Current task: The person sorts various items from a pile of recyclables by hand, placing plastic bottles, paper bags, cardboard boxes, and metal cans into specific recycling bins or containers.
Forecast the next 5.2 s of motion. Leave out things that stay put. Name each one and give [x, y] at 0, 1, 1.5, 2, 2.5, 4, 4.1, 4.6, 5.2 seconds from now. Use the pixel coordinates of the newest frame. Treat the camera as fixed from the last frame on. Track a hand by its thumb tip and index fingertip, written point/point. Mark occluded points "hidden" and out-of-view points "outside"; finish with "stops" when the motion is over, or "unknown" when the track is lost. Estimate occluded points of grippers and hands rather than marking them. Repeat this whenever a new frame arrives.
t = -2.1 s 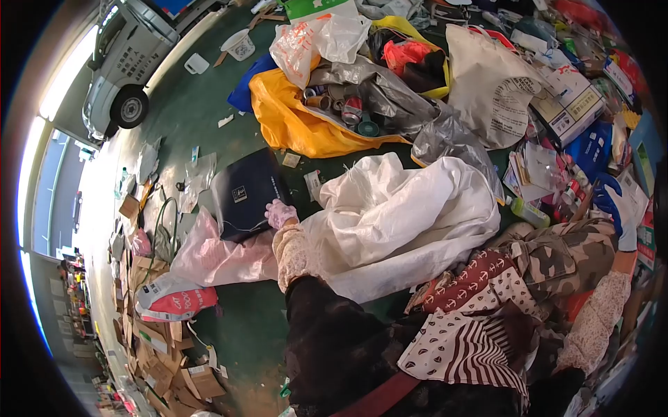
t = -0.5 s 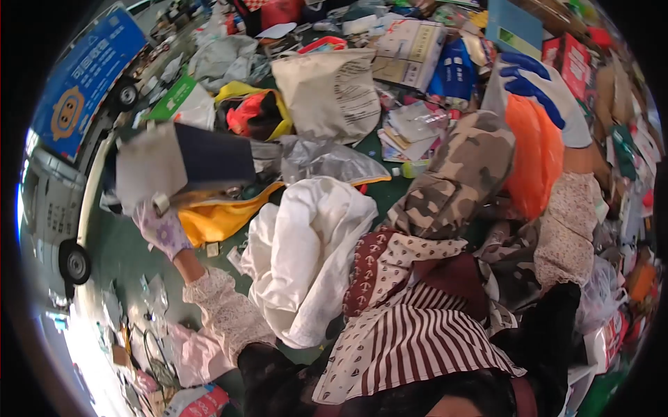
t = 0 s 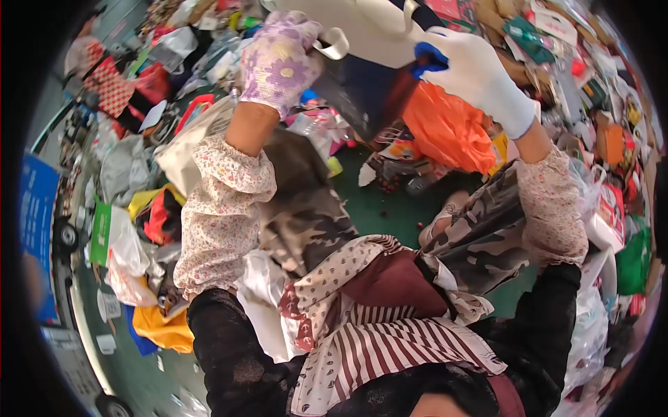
dark navy tote bag with white lining: [367, 57] [390, 156] [393, 154] [392, 153] [392, 146] [401, 159] [398, 159] [392, 157] [394, 154]
stack of papers and magenta folder: [318, 130] [308, 150] [305, 141] [307, 147] [317, 153] [401, 170] stops
clear ribbed plastic bottle: hidden [323, 119] [285, 165] [321, 161] stops
lime green plastic bottle: [333, 166] [333, 166] [333, 166] [333, 166] [333, 166] hidden hidden [336, 153] [349, 152]
left hand: [306, 45]/[315, 27] [319, 145]/[305, 126] [291, 183]/[274, 172] [292, 162]/[273, 164] [302, 156]/[300, 154] [315, 68]/[312, 58] [306, 112]/[301, 101] [325, 158]/[320, 150] [311, 119]/[308, 110]
right hand: [426, 73]/[416, 42] [458, 180]/[453, 172] [462, 173]/[459, 165] [463, 175]/[461, 169] [459, 165]/[458, 162] [467, 185]/[468, 182] [467, 185]/[467, 181] [459, 173]/[460, 167] [460, 164]/[460, 165]

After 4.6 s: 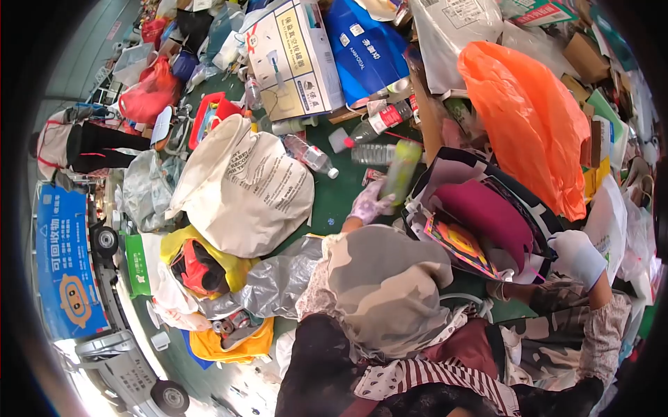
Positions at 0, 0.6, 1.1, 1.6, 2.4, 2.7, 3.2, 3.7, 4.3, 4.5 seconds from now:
dark navy tote bag with white lining: [482, 217] [485, 209] [491, 215] [493, 225] [495, 253] [495, 238] [505, 226] [496, 215] [494, 216] [490, 216]
brown paper bag: [350, 113] [358, 109] [359, 133] [348, 156] [503, 247] [485, 242] [495, 249] [471, 238] stops
blue and pink drink can: hidden hidden [506, 153] [506, 153] [506, 153] [506, 153] [506, 153] [479, 137] [344, 85] [171, 117]
left hand: [391, 195]/[382, 179] [361, 123]/[354, 107] [368, 149]/[364, 147] [312, 149]/[310, 142] [386, 189]/[392, 162] [459, 205]/[451, 206] [484, 219]/[481, 217] [464, 140]/[470, 134] [332, 104]/[321, 105] [174, 138]/[168, 134]

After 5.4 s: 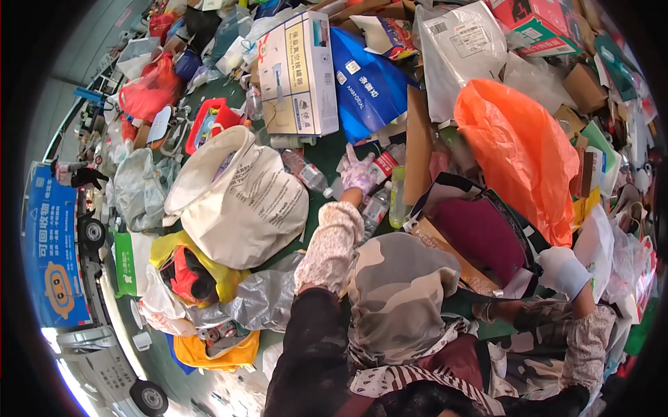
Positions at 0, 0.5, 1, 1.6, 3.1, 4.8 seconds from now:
dark navy tote bag with white lining: [478, 238] [479, 240] [480, 245] [481, 276] stops
glossy blue paper bag: [367, 85] [370, 61] [370, 67] [371, 103] [345, 114] outside
clear bottle with red label and cap: [383, 167] [379, 261] stops
pink plastic bottle: hidden [418, 97] [418, 97] [399, 129] hidden [403, 180]
left hand: [373, 173]/[370, 154] [353, 109]/[347, 102] [332, 69]/[327, 54] [337, 45]/[338, 26] [251, 141]/[242, 118] [186, 121]/[183, 102]
right hand: [545, 279]/[545, 271] [548, 278]/[546, 274] [552, 286]/[549, 282] [545, 285]/[550, 257] [477, 127]/[471, 117] [531, 55]/[537, 17]

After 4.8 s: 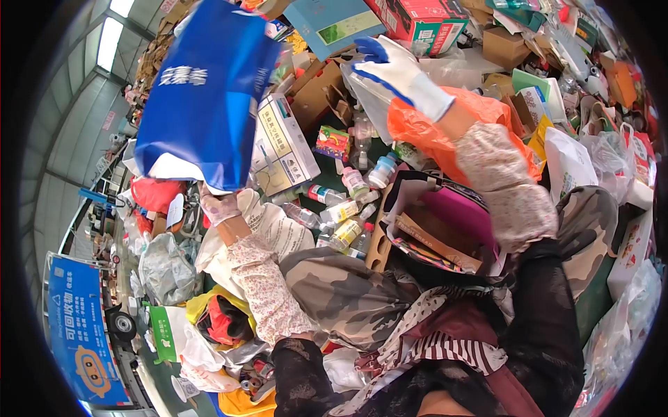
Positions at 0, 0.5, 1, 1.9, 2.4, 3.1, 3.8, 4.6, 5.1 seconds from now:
dark navy tote bag with white lining: [440, 229] [440, 229] [440, 229] [451, 251] [453, 252] [459, 234] [453, 229] [439, 227] [444, 239]
glossy blue paper bag: [207, 94] [196, 69] [237, 107] stops
white booklet with green edge: hidden hidden [570, 145] [444, 251] stops
orange plastic bag: [449, 136] [449, 136] [449, 136] [452, 115] [567, 42] [542, 87] [550, 102] stops
small colorful gift bag: hidden hidden hidden [451, 185] [451, 185] [451, 185] [451, 185] [435, 179] [458, 151]
left hand: [208, 176]/[203, 166] [301, 104]/[301, 101] [370, 180]/[369, 182] [413, 199]/[410, 176] [427, 201]/[428, 176] [449, 219]/[452, 192] [448, 214]/[452, 188] [424, 187]/[425, 165] [417, 156]/[422, 150]
right hand: [355, 64]/[358, 38] [503, 163]/[491, 147] [543, 190]/[534, 172] [500, 123]/[497, 123] [624, 85]/[627, 81] [550, 117]/[556, 97] [504, 176]/[505, 172] [455, 185]/[445, 171] [492, 158]/[481, 126]

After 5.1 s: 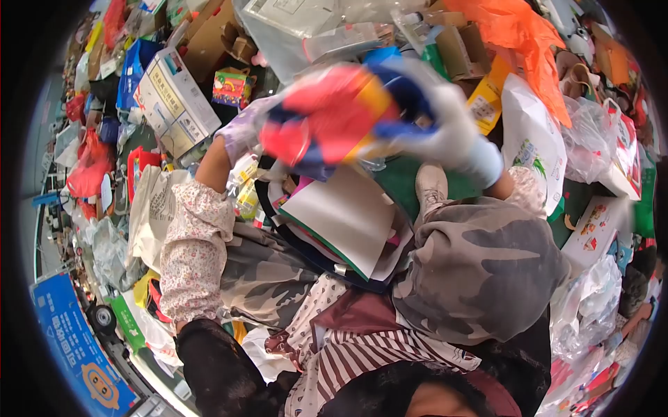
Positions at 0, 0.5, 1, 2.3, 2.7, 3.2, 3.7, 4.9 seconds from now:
dark navy tote bag with white lining: [334, 224] [344, 215] [345, 211] [322, 200] stops
small colorful gift bag: [334, 117] [331, 170] stops
yellow paper bag: [487, 96] [487, 96] [490, 91] [337, 246] [306, 263] [310, 259] [315, 254] [315, 254]
white bag with green handles: [532, 136] [532, 136] [532, 136] [532, 136] [510, 193] [520, 182] [523, 203] hidden
black Monster energy can: hidden hidden hidden hidden [555, 205] [555, 205] [555, 205] [80, 239]
left hand: [289, 116]/[302, 103] [316, 175]/[322, 123] [311, 171]/[317, 126] [273, 162]/[305, 132] [339, 244]/[353, 203] [297, 225]/[302, 193] [308, 212]/[312, 188] [195, 128]/[225, 83]
right hand: [390, 133]/[377, 75] [439, 151]/[441, 127] [460, 114]/[476, 104] [406, 205]/[378, 163] [478, 199]/[506, 174] [481, 211]/[482, 198] [502, 231]/[508, 216] [274, 42]/outside

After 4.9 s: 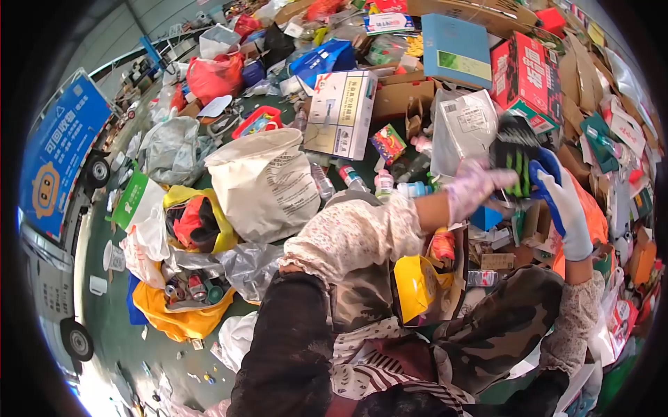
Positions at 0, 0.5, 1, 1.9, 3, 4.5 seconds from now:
white bag with green handles: hidden hidden hidden [537, 320] [550, 161] [449, 264]
black Monster energy can: [514, 158] [268, 167] [275, 200] hidden hidden hidden
left hand: [514, 175]/[510, 168] [280, 192]/[275, 186] [281, 209]/[275, 216] [457, 156]/[462, 141] [482, 177]/[465, 154] [446, 288]/[444, 258]
right hand: [541, 177]/[535, 154] [563, 337]/[560, 333] [562, 348]/[567, 344] [536, 365]/[540, 362] [604, 202]/[603, 184] [481, 253]/[483, 252]

